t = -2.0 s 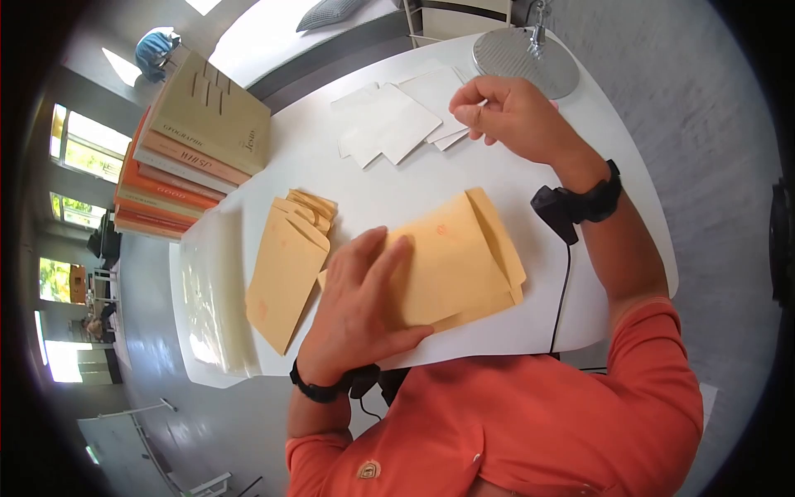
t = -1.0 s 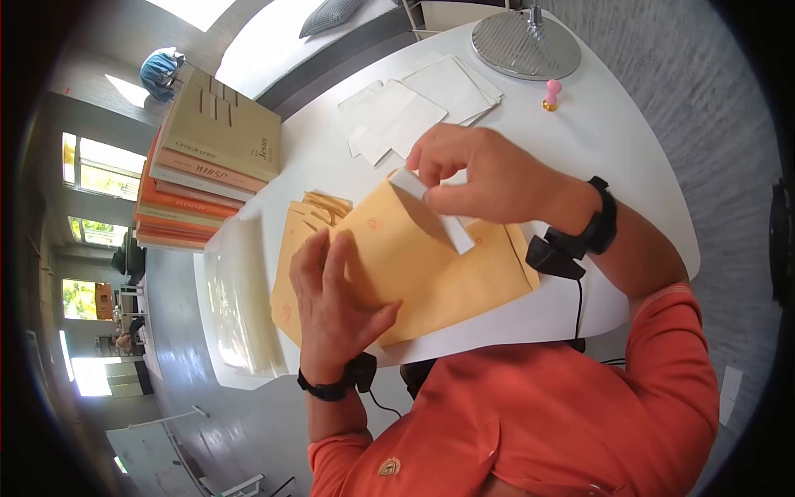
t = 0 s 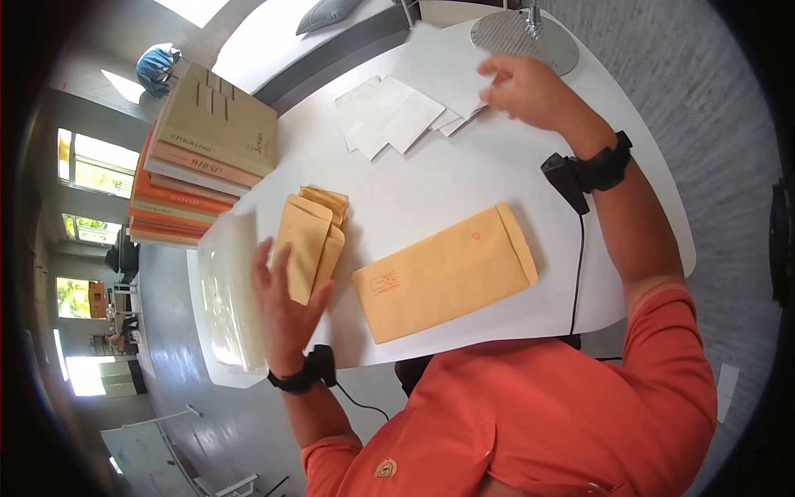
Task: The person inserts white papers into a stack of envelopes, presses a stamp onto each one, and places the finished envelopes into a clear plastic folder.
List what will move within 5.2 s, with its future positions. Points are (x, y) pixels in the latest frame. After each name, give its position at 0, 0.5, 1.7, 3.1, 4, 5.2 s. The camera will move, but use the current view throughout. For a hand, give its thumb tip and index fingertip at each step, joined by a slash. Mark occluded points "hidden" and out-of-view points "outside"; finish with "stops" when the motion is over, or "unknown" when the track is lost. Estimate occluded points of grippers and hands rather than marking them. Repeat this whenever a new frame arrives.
manila envelope: (445, 273) (447, 270) (383, 253) (287, 271) stops
manila envelope: hidden hidden (470, 286) (433, 284) (398, 239) (374, 251)
folded white paper: (445, 68) (456, 84) stops
folded white paper: hidden hidden hidden (378, 108) (365, 126) (365, 126)
left hand: (328, 286)/(288, 244) (462, 325)/(449, 245) (400, 296)/(340, 236) (453, 333)/(433, 256) (411, 311)/(347, 231) (392, 298)/(331, 245)
right hand: (487, 89)/(482, 78) (492, 128)/(495, 116) (435, 209)/(430, 199) (431, 101)/(425, 93) (463, 192)/(448, 179) (422, 232)/(415, 221)

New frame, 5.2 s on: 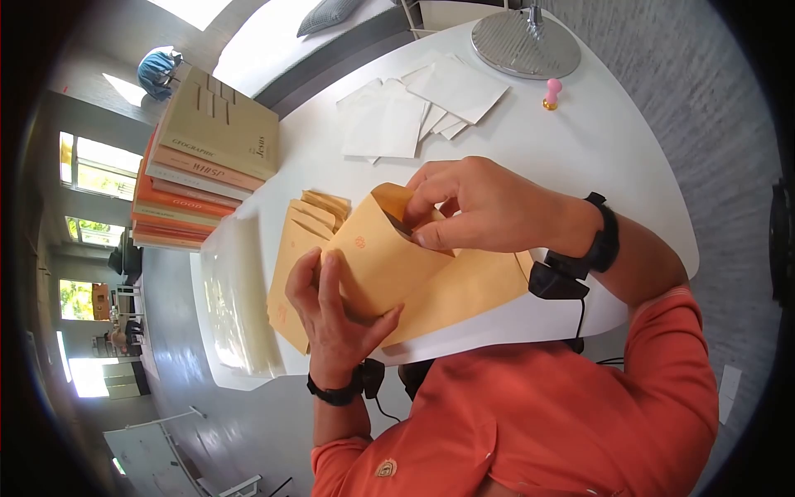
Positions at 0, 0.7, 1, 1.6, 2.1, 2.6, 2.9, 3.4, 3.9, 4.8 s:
manila envelope: (376, 258) (351, 260) (325, 276) (296, 269) (296, 269) (296, 269) (296, 269) (296, 269) hidden hidden
manila envelope: (462, 288) (462, 288) (462, 288) (462, 288) (452, 268) (414, 260) (355, 268) (368, 266) (344, 266) (297, 280)
folded white paper: hidden (410, 187) (424, 79) (424, 90) (419, 104) stops
folded white paper: hidden hidden hidden hidden hidden hidden hidden hidden (403, 201) (442, 90)
left hand: (395, 303)/(333, 251) (367, 306)/(305, 252) (358, 315)/(271, 273) (354, 308)/(307, 261) (472, 322)/(462, 245) (433, 327)/(383, 240) (393, 314)/(314, 251) (391, 305)/(333, 254) (369, 307)/(309, 245) (434, 329)/(406, 261)
right hand: (425, 238)/(417, 226) (439, 162)/(413, 138) (490, 44)/(476, 19) (465, 69)/(466, 45) (464, 85)/(459, 60) (469, 126)/(444, 99) (431, 233)/(411, 216) (413, 231)/(408, 222) (434, 176)/(395, 158) (476, 119)/(481, 109)

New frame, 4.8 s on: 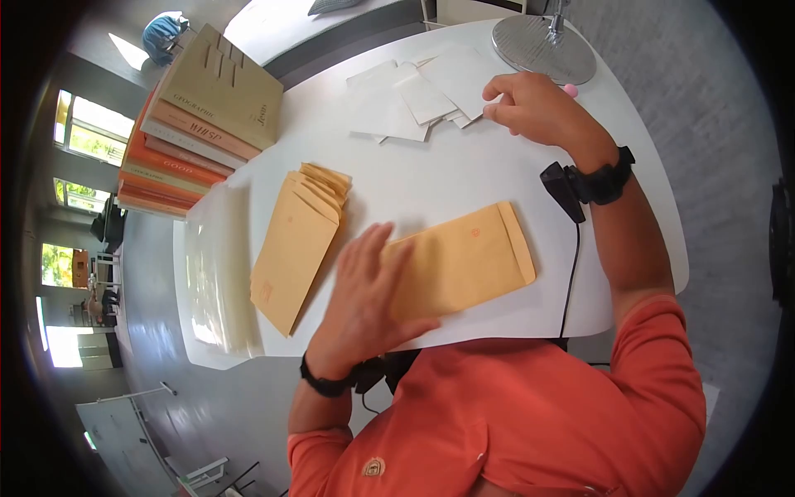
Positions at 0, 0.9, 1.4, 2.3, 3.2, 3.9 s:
manila envelope: (450, 263) (443, 235) (407, 221) (290, 238) (282, 266) (282, 266)
manila envelope: hidden (457, 269) (457, 269) (457, 269) (455, 259) (442, 226)
folded white paper: (462, 77) (481, 63) (481, 63) hidden hidden hidden
folded white paper: hidden hidden (419, 199) (421, 44) (390, 109) (390, 109)
left hand: (430, 317)/(409, 242) (435, 300)/(404, 203) (410, 280)/(347, 203) (305, 282)/(254, 224) (454, 315)/(445, 240) (418, 296)/(348, 216)
right hand: (493, 110)/(497, 101) (507, 110)/(493, 98) (454, 186)/(449, 172) (496, 49)/(477, 43) (487, 105)/(479, 93) (488, 193)/(475, 182)

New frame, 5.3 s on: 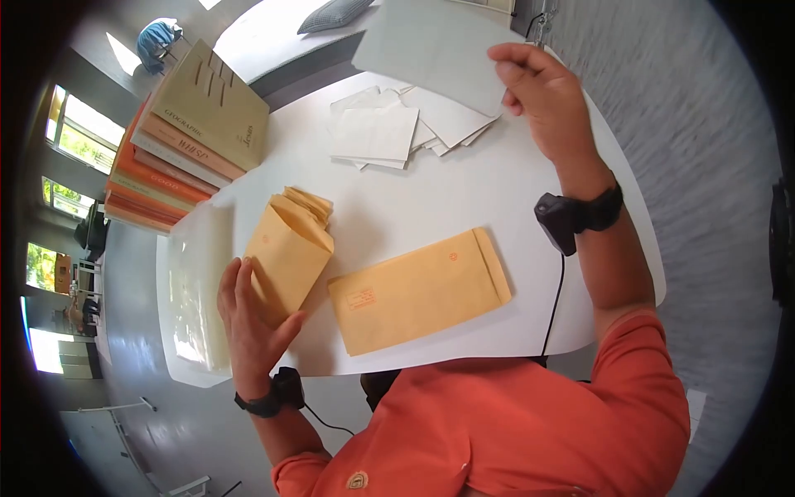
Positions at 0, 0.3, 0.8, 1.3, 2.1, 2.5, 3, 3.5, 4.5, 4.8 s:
manila envelope: (286, 261) (282, 263) (292, 276) (292, 276) (292, 276) (292, 276) hidden hidden hidden hidden
manila envelope: (420, 292) (420, 292) (420, 292) (427, 284) (385, 263) (357, 265) (287, 257) (269, 296) stops
manila envelope: hidden hidden hidden hidden (423, 283) (423, 283) (423, 283) (423, 283) (398, 268) (358, 260)
folded white paper: (432, 52) (427, 104) (427, 104) (427, 104) (427, 104) (427, 104) (427, 104) hidden hidden hidden
folded white paper: hidden hidden hidden hidden (411, 242) (430, 197) (411, 47) (395, 121) stops
left hand: (297, 313)/(245, 260) (293, 316)/(246, 263) (315, 312)/(271, 259) (429, 331)/(425, 259) (393, 313)/(329, 244) (367, 312)/(311, 241) (298, 315)/(251, 251) (428, 345)/(411, 267) (403, 316)/(359, 230) (376, 307)/(315, 238)
right hand: (500, 67)/(485, 54) (489, 126)/(486, 110) (472, 142)/(469, 123) (471, 156)/(466, 134) (434, 226)/(437, 209) (465, 158)/(448, 123) (515, 42)/(497, 30) (457, 125)/(454, 120) (493, 160)/(476, 143) (435, 242)/(431, 223)

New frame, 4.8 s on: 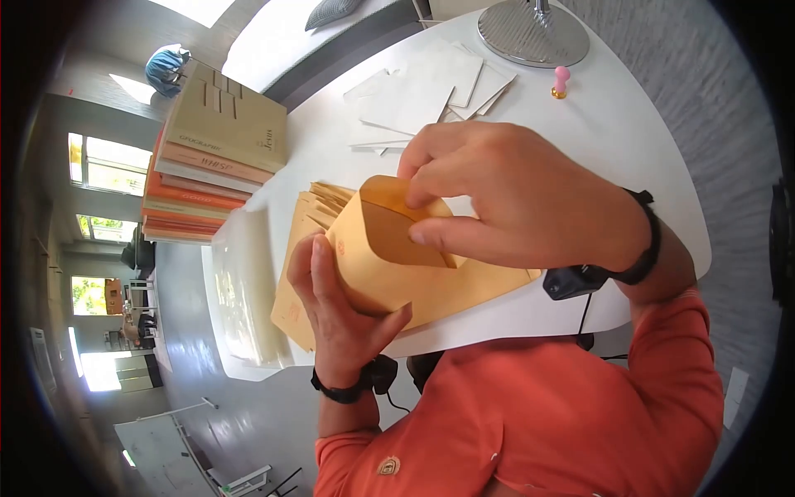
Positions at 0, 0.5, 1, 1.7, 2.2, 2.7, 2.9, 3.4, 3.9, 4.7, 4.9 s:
manila envelope: (379, 248) (360, 257) (316, 250) (302, 294) (302, 294) (302, 294) (302, 294) hidden hidden hidden hidden
manila envelope: (466, 288) (466, 288) (466, 288) (466, 288) (450, 259) (374, 271) (382, 267) (354, 268) (306, 295) stops
manila envelope: hidden hidden hidden hidden hidden (464, 300) (464, 300) (464, 300) (464, 300) (461, 272) (464, 258)
folded white paper: hidden (417, 191) (406, 57) (445, 77) (445, 77) (445, 77) (445, 77) hidden hidden hidden hidden
folded white paper: hidden hidden hidden hidden hidden (400, 258) (417, 258) (409, 209) (341, 44) (412, 113) (412, 113)
left hand: (402, 294)/(323, 235) (384, 295)/(314, 238) (341, 298)/(273, 244) (481, 314)/(462, 237) (461, 310)/(440, 222) (414, 305)/(327, 246) (411, 299)/(334, 243) (388, 303)/(309, 240) (344, 306)/(289, 252) (469, 319)/(459, 235) (460, 313)/(434, 223)
right hand: (441, 226)/(436, 206) (444, 168)/(435, 157) (496, 37)/(476, 28) (488, 92)/(496, 94) (485, 96)/(491, 90) (433, 243)/(425, 220) (421, 227)/(419, 210) (435, 143)/(402, 102) (459, 13)/(441, 12) (467, 91)/(465, 77) (473, 106)/(463, 90)

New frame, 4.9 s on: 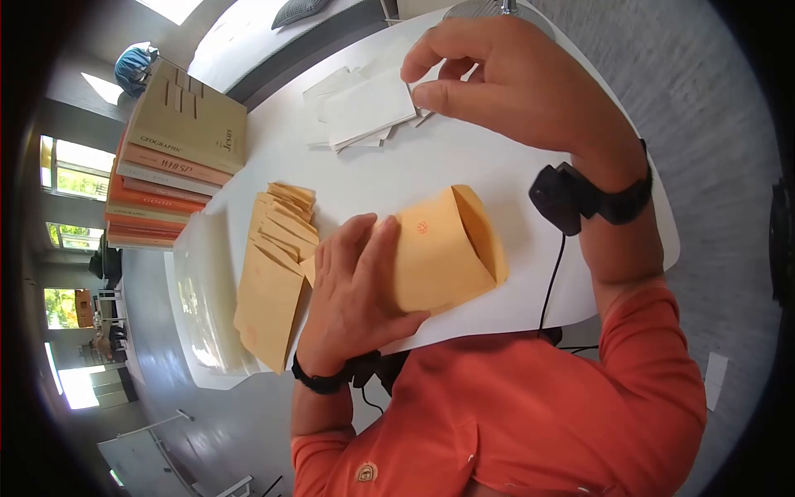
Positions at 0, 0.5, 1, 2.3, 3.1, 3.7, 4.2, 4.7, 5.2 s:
manila envelope: (416, 255) (315, 269) (314, 264) (252, 323) (252, 323) (252, 323) (252, 323) (252, 323) hidden
manila envelope: hidden (409, 308) (409, 308) (418, 279) (386, 232) (390, 245) (369, 248) (368, 231) (282, 249)
folded white paper: hidden (348, 245) (345, 245) (400, 76) (412, 70) (412, 70) (412, 70) (412, 70) hidden
folded white paper: hidden hidden hidden hidden hidden hidden hidden (393, 189) (376, 84)
left hand: (419, 311)/(388, 221) (363, 300)/(251, 249) (352, 293)/(261, 245) (437, 325)/(424, 246) (377, 270)/(378, 260) (436, 279)/(331, 192) (408, 276)/(315, 225) (386, 260)/(324, 201) (320, 287)/(250, 220)
right hand: (424, 99)/(415, 83) (403, 221)/(395, 201) (360, 220)/(360, 211) (447, 73)/(449, 56) (412, 161)/(447, 150) (405, 219)/(410, 192) (435, 225)/(410, 189) (423, 203)/(407, 180) (463, 22)/outside

